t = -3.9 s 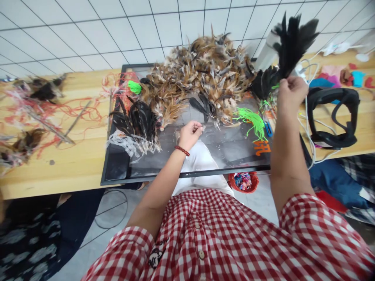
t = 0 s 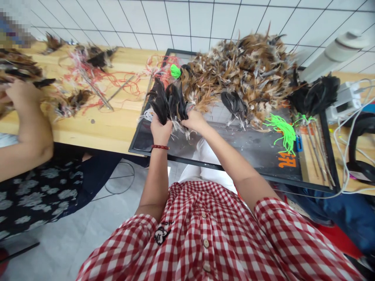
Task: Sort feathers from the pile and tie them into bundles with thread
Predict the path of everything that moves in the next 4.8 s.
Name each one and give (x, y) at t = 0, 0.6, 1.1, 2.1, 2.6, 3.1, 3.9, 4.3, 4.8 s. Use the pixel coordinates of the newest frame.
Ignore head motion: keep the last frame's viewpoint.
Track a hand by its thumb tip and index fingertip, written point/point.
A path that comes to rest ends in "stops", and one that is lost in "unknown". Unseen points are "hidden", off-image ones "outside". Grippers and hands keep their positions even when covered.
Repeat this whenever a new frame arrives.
handful of loose black feathers: (171, 103) (168, 104) (176, 102) (262, 75) (233, 104) (235, 101) (231, 100) (242, 95) (242, 95)
fan-shaped bunch of black feathers: hidden hidden hidden hidden hidden hidden hidden (255, 87) (220, 73)
left hand: (170, 121)/(167, 113) (160, 121)/(157, 114) (181, 121)/(166, 105) (176, 124)/(172, 113) (217, 123)/(220, 112) (222, 114)/(230, 107) (229, 117)/(233, 114) (231, 118)/(232, 118) (219, 104)/(217, 109)
right hand: (183, 122)/(186, 121) (184, 118)/(186, 117) (187, 116)/(186, 116) (254, 95)/(251, 102) (229, 119)/(233, 120) (231, 118)/(232, 108) (237, 118)/(239, 121) (239, 108)/(244, 113) unknown

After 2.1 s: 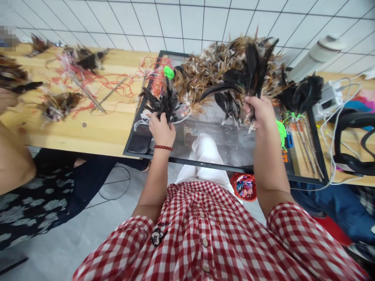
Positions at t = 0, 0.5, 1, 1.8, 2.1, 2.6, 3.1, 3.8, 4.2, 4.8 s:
handful of loose black feathers: (252, 74) (228, 103) (228, 100) (224, 98) (238, 92) stops
fan-shaped bunch of black feathers: hidden hidden hidden hidden (246, 87) (212, 74) (212, 71) (198, 76) (207, 74) (211, 77)
left hand: (171, 125)/(166, 114) (212, 122)/(215, 112) (216, 113)/(224, 106) (223, 116)/(227, 114) (225, 117)/(226, 117) (213, 104)/(212, 108) (213, 104)/(211, 106) (212, 104)/(206, 107) (218, 105)/(217, 107) (221, 106)/(220, 108)
right hand: (246, 94)/(243, 101) (224, 118)/(227, 119) (226, 117)/(226, 108) (231, 117)/(233, 120) (232, 107)/(237, 111) unknown

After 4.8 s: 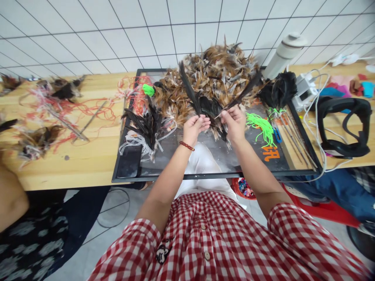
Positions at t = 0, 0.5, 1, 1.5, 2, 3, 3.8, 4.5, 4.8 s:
fan-shaped bunch of black feathers: (189, 90) (213, 98) (189, 92) (198, 98) (202, 99) (206, 98) (175, 95) (185, 97) (205, 98)
left hand: (204, 116)/(204, 117) (216, 125)/(213, 131) (202, 116)/(202, 118) (208, 120)/(207, 123) (211, 123)/(208, 124) (214, 124)/(212, 127) (198, 114)/(197, 116) (204, 116)/(202, 120) (211, 122)/(207, 125)
right hand: (221, 109)/(221, 117) (211, 118)/(211, 123) (218, 121)/(219, 123) (209, 120)/(214, 124) (209, 120)/(214, 122) (208, 121)/(212, 118) (209, 123)/(214, 125) (211, 119)/(215, 119) (207, 123)/(210, 123)

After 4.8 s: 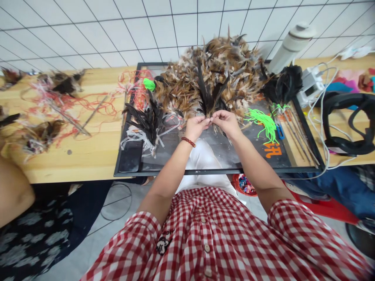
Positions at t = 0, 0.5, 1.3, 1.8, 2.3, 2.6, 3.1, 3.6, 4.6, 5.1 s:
fan-shaped bunch of black feathers: (207, 93) (187, 82) (188, 83) (195, 90) (200, 90) (210, 94) (202, 92) (186, 85) (204, 90) (206, 85)
left hand: (213, 118)/(209, 121) (198, 112)/(195, 114) (203, 110)/(201, 114) (208, 115)/(205, 119) (210, 116)/(207, 120) (216, 119)/(211, 124) (212, 116)/(209, 120) (202, 110)/(201, 112) (214, 115)/(210, 120) (211, 114)/(209, 118)
right hand: (209, 119)/(212, 119) (209, 125)/(211, 122) (213, 115)/(216, 114) (210, 116)/(215, 117) (208, 116)/(216, 121) (210, 115)/(216, 121) (204, 126)/(207, 109) (219, 131)/(221, 130) (213, 113)/(217, 112) (210, 120)/(212, 117)

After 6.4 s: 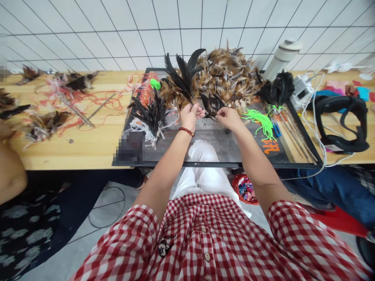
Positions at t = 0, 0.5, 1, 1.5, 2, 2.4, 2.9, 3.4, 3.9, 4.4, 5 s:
fan-shaped bunch of black feathers: (185, 76) (191, 80) (209, 89) (198, 82) (191, 82) (191, 82) (204, 85) (189, 79) (187, 80) (216, 91) (204, 91)
left hand: (199, 103)/(199, 106) (202, 106)/(202, 108) (214, 115)/(212, 118) (207, 108)/(207, 111) (204, 106)/(203, 109) (203, 105)/(204, 108) (211, 112)/(209, 116) (200, 105)/(200, 106) (202, 104)/(202, 106) (220, 119)/(218, 122) (212, 110)/(211, 115)
right hand: (217, 118)/(216, 119) (217, 106)/(224, 108) (215, 101)/(223, 106) (216, 112)/(217, 113) (214, 115)/(216, 114) (214, 110)/(222, 103) (208, 115)/(217, 108) (206, 117)/(205, 116) (208, 118)/(208, 119) (208, 107)/(208, 117) (204, 120)/(209, 96)

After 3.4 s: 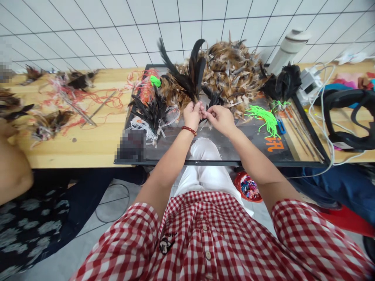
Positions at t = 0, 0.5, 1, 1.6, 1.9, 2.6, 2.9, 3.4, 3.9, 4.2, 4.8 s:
fan-shaped bunch of black feathers: (189, 74) (187, 75) (217, 86) (205, 87) (204, 84) (182, 77) (198, 83) (209, 82) (187, 73) (187, 72) (210, 82)
left hand: (200, 102)/(201, 103) (202, 101)/(203, 103) (221, 116)/(219, 119) (213, 106)/(212, 112) (212, 106)/(212, 111) (197, 97)/(199, 101) (205, 106)/(208, 109) (212, 110)/(212, 113) (200, 103)/(202, 104) (200, 103)/(203, 105) (212, 112)/(211, 115)
right hand: (207, 114)/(206, 113) (209, 115)/(209, 116) (209, 104)/(209, 114) (205, 118)/(210, 92) (207, 114)/(212, 93) (219, 125)/(219, 126) (214, 108)/(220, 110) (211, 108)/(215, 109) (221, 122)/(222, 123) (219, 118)/(218, 119) (212, 111)/(212, 112)

